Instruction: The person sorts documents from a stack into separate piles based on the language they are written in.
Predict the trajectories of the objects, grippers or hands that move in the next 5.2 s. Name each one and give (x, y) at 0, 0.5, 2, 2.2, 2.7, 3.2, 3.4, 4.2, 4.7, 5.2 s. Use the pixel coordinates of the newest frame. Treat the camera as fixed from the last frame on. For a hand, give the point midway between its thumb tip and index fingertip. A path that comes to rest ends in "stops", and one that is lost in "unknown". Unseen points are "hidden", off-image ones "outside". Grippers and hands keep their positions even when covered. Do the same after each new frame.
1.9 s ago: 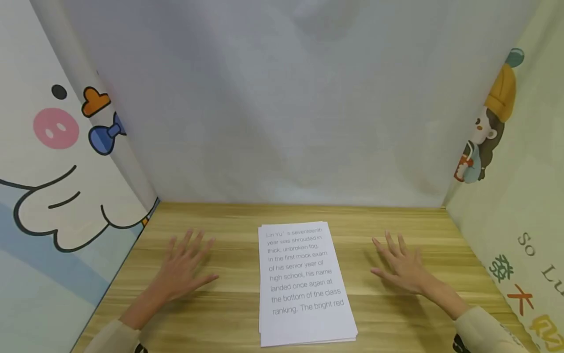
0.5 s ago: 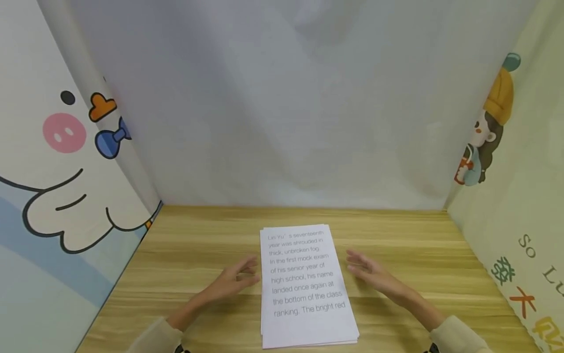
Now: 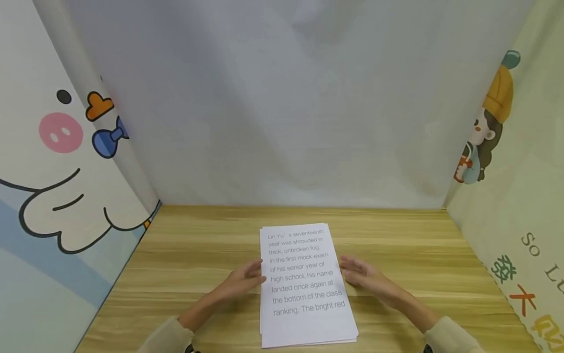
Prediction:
white sheet with English text: (303, 280) (302, 275) (303, 267) (303, 266) (303, 264) (301, 266) (301, 266) (290, 258) (274, 255) (252, 251)
stack of printed documents: (303, 282) (302, 277) (303, 269) stops
left hand: (262, 264) (263, 257) (266, 256) (265, 255) (265, 254) (264, 255) (263, 256) (253, 250) (236, 248) (215, 245)
right hand: (336, 260) (333, 259) (332, 258) (332, 257) (332, 259) (330, 262) (329, 262) (323, 255) (308, 256) (288, 252)

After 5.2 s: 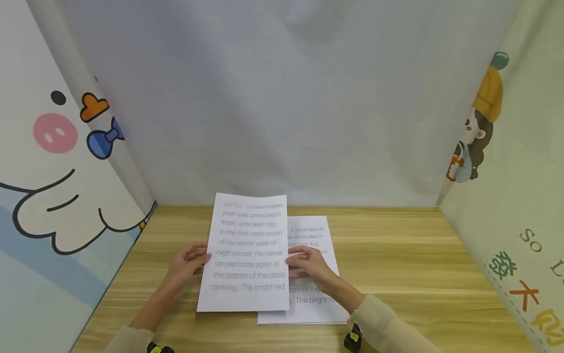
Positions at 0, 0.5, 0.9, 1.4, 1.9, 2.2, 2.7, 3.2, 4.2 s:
white sheet with English text: (248, 251) (224, 253) (211, 265) (203, 271) stops
left hand: (211, 245) (187, 246) (178, 254) (171, 262) (165, 260) (175, 258) (196, 264) (200, 260) (255, 265)
right hand: (283, 251) (259, 253) (245, 259) (241, 264) (242, 266) (251, 267) (282, 264) (311, 261) (333, 261)

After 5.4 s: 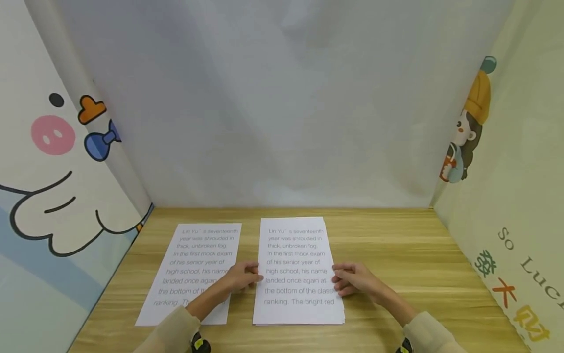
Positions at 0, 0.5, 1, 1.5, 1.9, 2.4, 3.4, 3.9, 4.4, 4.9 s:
white sheet with English text: (296, 269) (291, 270) (292, 269) (297, 267) (295, 266) (289, 262) (248, 252) (215, 261) (196, 262) (192, 270)
left hand: (259, 264) (255, 263) (255, 262) (259, 257) (257, 256) (250, 255) (210, 247) (180, 256) (164, 257) (163, 265)
right hand: (328, 265) (321, 263) (320, 260) (322, 260) (323, 259) (320, 257) (282, 252) (252, 257) (235, 258) (230, 263)

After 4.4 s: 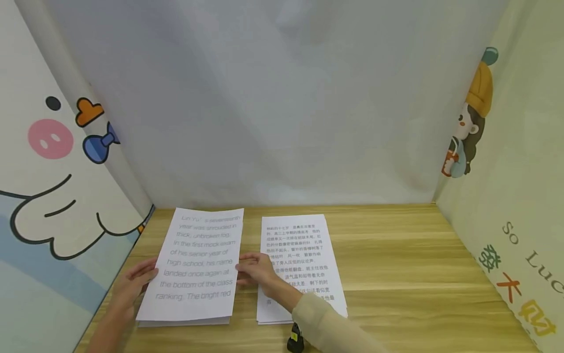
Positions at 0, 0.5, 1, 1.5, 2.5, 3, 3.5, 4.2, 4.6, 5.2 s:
left hand: (166, 258) (164, 267) (159, 267) (171, 262) (234, 260) (247, 260) (257, 262) stops
right hand: (237, 257) (231, 263) (238, 264) (255, 264) (313, 257) (328, 257) stops

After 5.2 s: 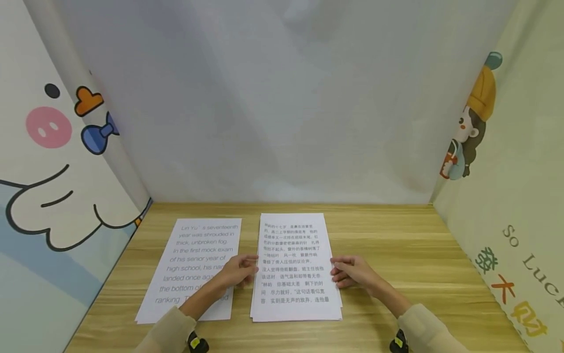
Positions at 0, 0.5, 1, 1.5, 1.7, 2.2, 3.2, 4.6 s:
white sheet with Chinese text: (294, 265) (297, 266) (296, 266) (301, 266) (305, 265) (322, 262) (374, 255) (394, 261)
left hand: (256, 258) (258, 262) (258, 261) (263, 259) (267, 258) (282, 254) (329, 247) (349, 254)
right hand: (326, 258) (327, 256) (325, 257) (329, 257) (333, 256) (349, 256) (399, 253) (422, 254)

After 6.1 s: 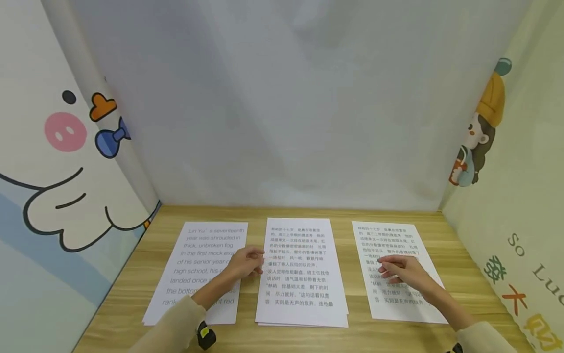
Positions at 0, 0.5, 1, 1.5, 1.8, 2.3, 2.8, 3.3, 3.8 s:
white sheet with Chinese text: (300, 269) (300, 269) (301, 268) (301, 269) (301, 268) (300, 272) (301, 272) (305, 271) (317, 268)
left hand: (262, 252) (258, 258) (263, 260) (264, 260) (264, 260) (262, 262) (262, 264) (265, 263) (275, 261)
right hand: (371, 258) (344, 263) (330, 261) (331, 261) (330, 261) (329, 261) (327, 263) (332, 263) (344, 258)

